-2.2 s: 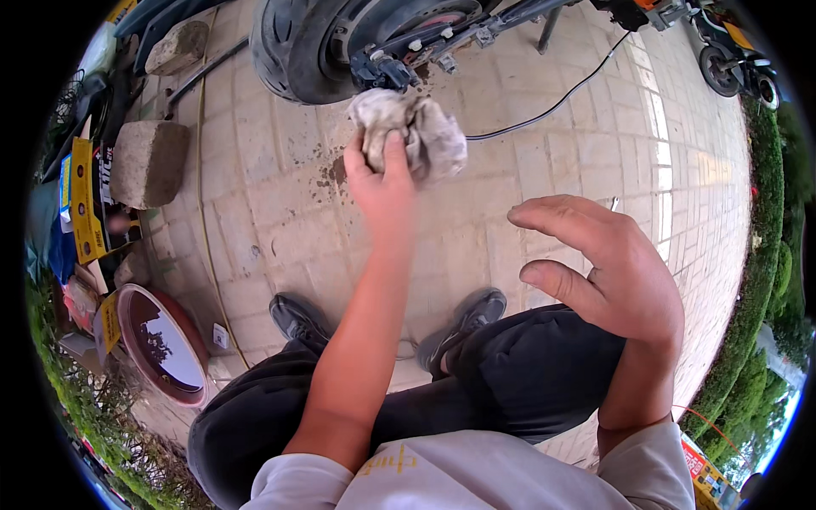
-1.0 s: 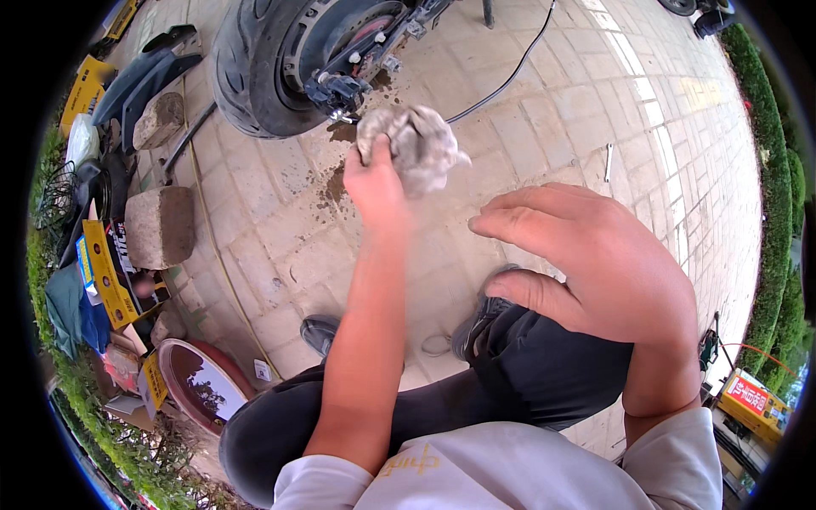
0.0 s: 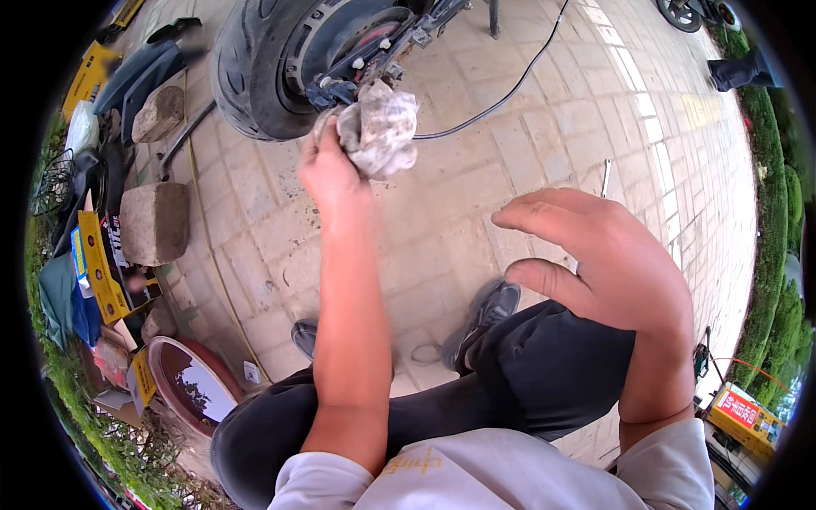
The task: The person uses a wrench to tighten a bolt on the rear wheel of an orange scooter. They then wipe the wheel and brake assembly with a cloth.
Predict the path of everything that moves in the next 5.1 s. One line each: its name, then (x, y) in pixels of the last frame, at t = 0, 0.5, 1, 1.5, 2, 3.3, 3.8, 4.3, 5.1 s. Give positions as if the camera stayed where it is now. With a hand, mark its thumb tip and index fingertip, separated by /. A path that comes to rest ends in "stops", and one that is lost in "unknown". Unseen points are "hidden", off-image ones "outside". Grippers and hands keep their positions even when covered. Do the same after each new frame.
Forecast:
dirty white cloth: (376, 130) (382, 131) (366, 125) (333, 127) (374, 138) (342, 115) (342, 118) (339, 133) (348, 142)
left hand: (333, 121)/(337, 109) (389, 137)/(376, 129) (321, 125)/(323, 113) (345, 131)/(322, 126) (337, 138)/(335, 127) (351, 114)/(324, 103) (348, 113)/(313, 109) (324, 123)/(297, 121) (328, 125)/(310, 125)
right hand: (520, 271)/(515, 221) (507, 278)/(500, 230) (519, 280)/(516, 231) (494, 287)/(490, 240) (515, 269)/(512, 223) (472, 277)/(465, 226) (526, 301)/(522, 249) (514, 280)/(501, 222) (509, 284)/(496, 226)

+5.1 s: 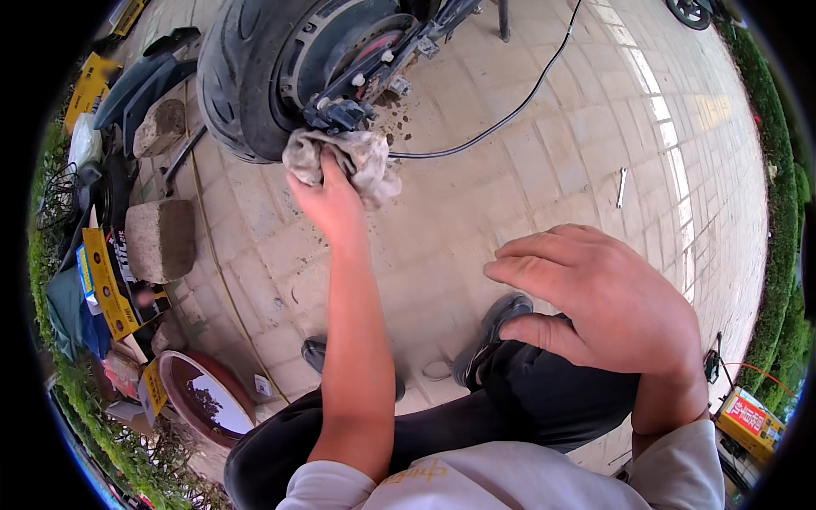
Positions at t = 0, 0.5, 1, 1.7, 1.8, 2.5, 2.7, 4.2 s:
dirty white cloth: (347, 163) (370, 168) (358, 156) (373, 164) (392, 162) (375, 169) (410, 174) (418, 156)
left hand: (324, 147)/(305, 146) (345, 145)/(345, 146) (381, 159)/(333, 144) (377, 161)/(331, 134) (377, 154)/(350, 134) (376, 181)/(332, 149) (388, 165)/(355, 146) (445, 190)/(391, 142)
right hand: (516, 337)/(504, 275) (520, 361)/(511, 301) (508, 369)/(494, 309) (510, 378)/(499, 323) (528, 372)/(518, 318) (481, 320)/(462, 267) (462, 293)/(452, 245) outside

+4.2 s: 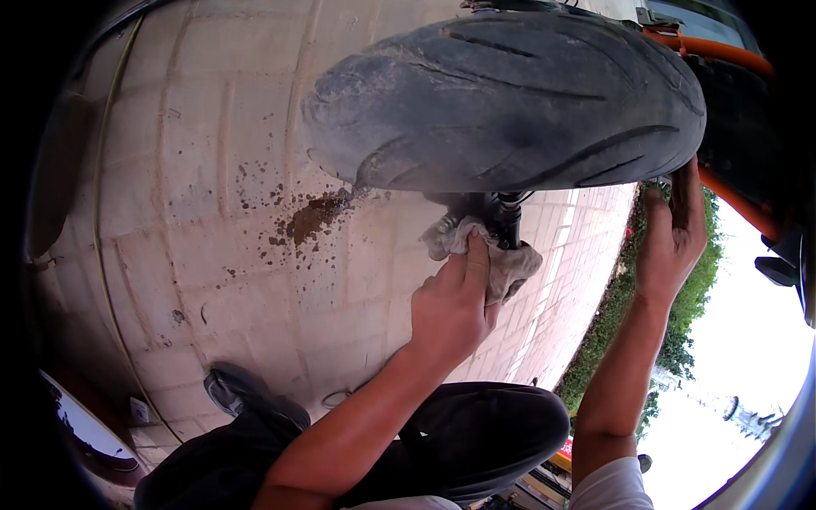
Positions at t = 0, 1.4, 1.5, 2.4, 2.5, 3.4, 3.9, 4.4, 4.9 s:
dirty white cloth: (487, 258) (447, 267) (436, 238) (422, 216) (421, 223) (473, 223) (434, 220) (460, 221) (453, 207)
left hand: (488, 295)/(476, 231) (440, 276)/(435, 242) (429, 259)/(433, 216) (425, 200)/(415, 182) (423, 212)/(415, 192) (475, 214)/(467, 201) (437, 213)/(432, 199) (453, 251)/(470, 215) (442, 250)/(448, 209)
right hand: (656, 192)/(688, 146) (652, 217)/(689, 182) (647, 198)/(661, 181) (636, 187)/(636, 160) (640, 186)/(639, 158) (653, 200)/(644, 169) (650, 202)/(645, 168) (663, 211)/(647, 176) (669, 206)/(655, 165)

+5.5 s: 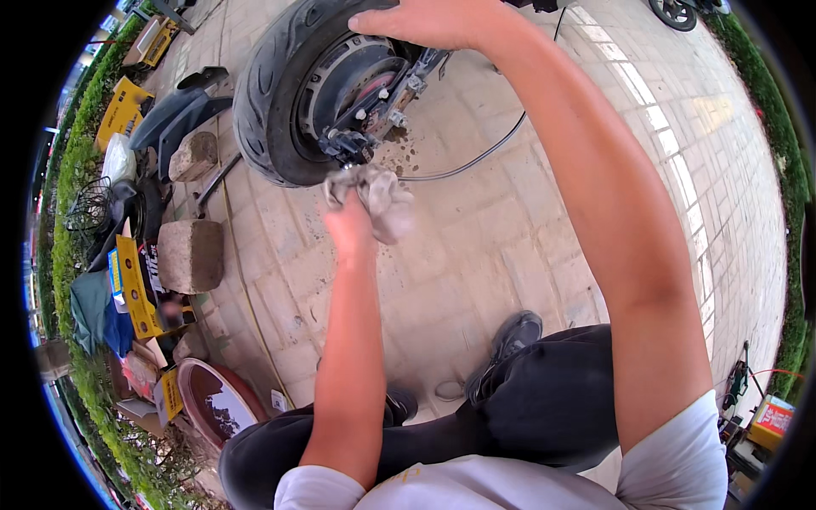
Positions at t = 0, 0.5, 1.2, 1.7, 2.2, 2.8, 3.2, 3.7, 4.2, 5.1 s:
dirty white cloth: (372, 199) (372, 192) (387, 192) (402, 186) (363, 211) (343, 216) (388, 220) (368, 217) (357, 188) (394, 218)
left hand: (360, 186)/(352, 189) (350, 170)/(354, 172) (367, 172)/(368, 173) (379, 164)/(385, 168) (344, 186)/(327, 196) (309, 185)/(294, 193) (358, 208)/(360, 198) (347, 220)/(347, 204) (390, 202)/(362, 182) (402, 231)/(372, 202)
right hand: (362, 19)/outside (389, 27)/(406, 14) (403, 31)/(420, 36) (423, 44)/(423, 29) (355, 99)/(365, 78) (373, 94)/(381, 72) (399, 115)/(410, 107) (404, 183)/(406, 165) (413, 199)/(414, 177) (381, 190)/(388, 179)

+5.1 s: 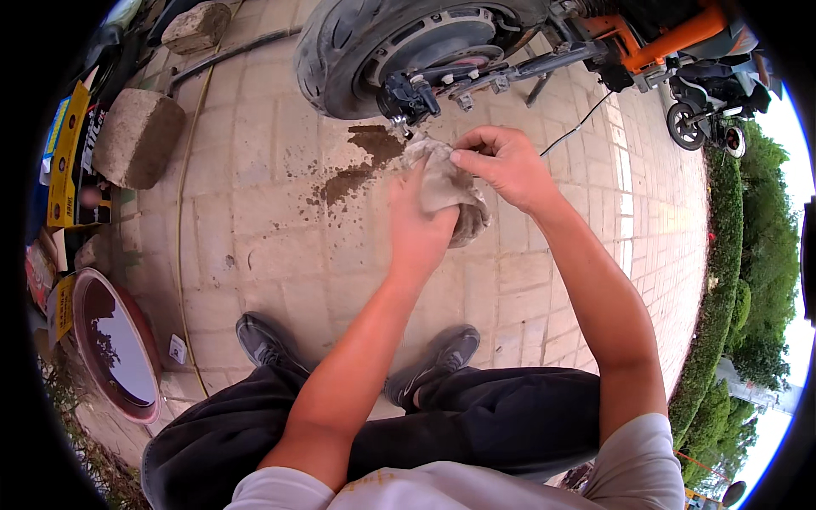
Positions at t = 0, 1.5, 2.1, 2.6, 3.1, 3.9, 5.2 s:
dirty white cloth: (446, 189) (412, 137) (420, 141) (450, 184) (491, 225) (476, 210) (495, 247)
left hand: (450, 206)/(426, 160) (401, 137)/(401, 119) (408, 137)/(407, 121) (433, 162)/(431, 146) (481, 203)/(488, 191) (462, 180)/(481, 184) (467, 237)/(462, 233)
right hand: (457, 155)/(458, 147) (409, 165)/(427, 123) (434, 175)/(441, 119) (450, 175)/(454, 143) (544, 199)/(530, 183) (458, 249)/(460, 225) (542, 243)/(530, 247)

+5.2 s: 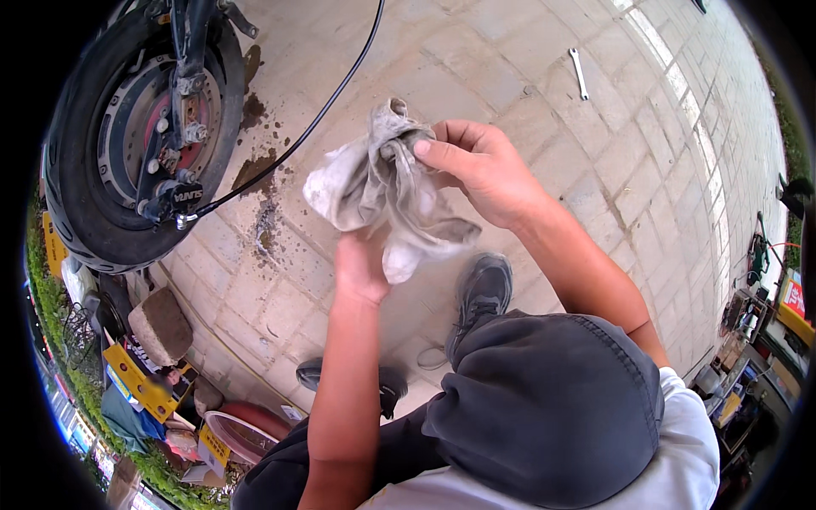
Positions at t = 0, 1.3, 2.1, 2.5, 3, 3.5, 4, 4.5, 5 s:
dirty white cloth: (389, 189) (442, 151) (443, 171) (443, 166) (428, 175) (423, 178) (420, 178) (423, 179) (414, 151)
left hand: (360, 200)/(371, 186) (419, 221)/(422, 208) (366, 195)/(358, 197) (378, 195)/(375, 195) (376, 201)/(369, 194) (371, 204)/(369, 200) (373, 200)/(369, 198) (359, 202)/(357, 198) (288, 181)/(286, 172)
right hand: (417, 145)/(418, 157) (435, 179)/(434, 188) (537, 172)/(535, 180) (440, 237)/(442, 217) (472, 210)/(470, 197) (451, 194)/(444, 184) (462, 177)/(453, 163) (490, 164)/(484, 150) (533, 120)/(536, 116)

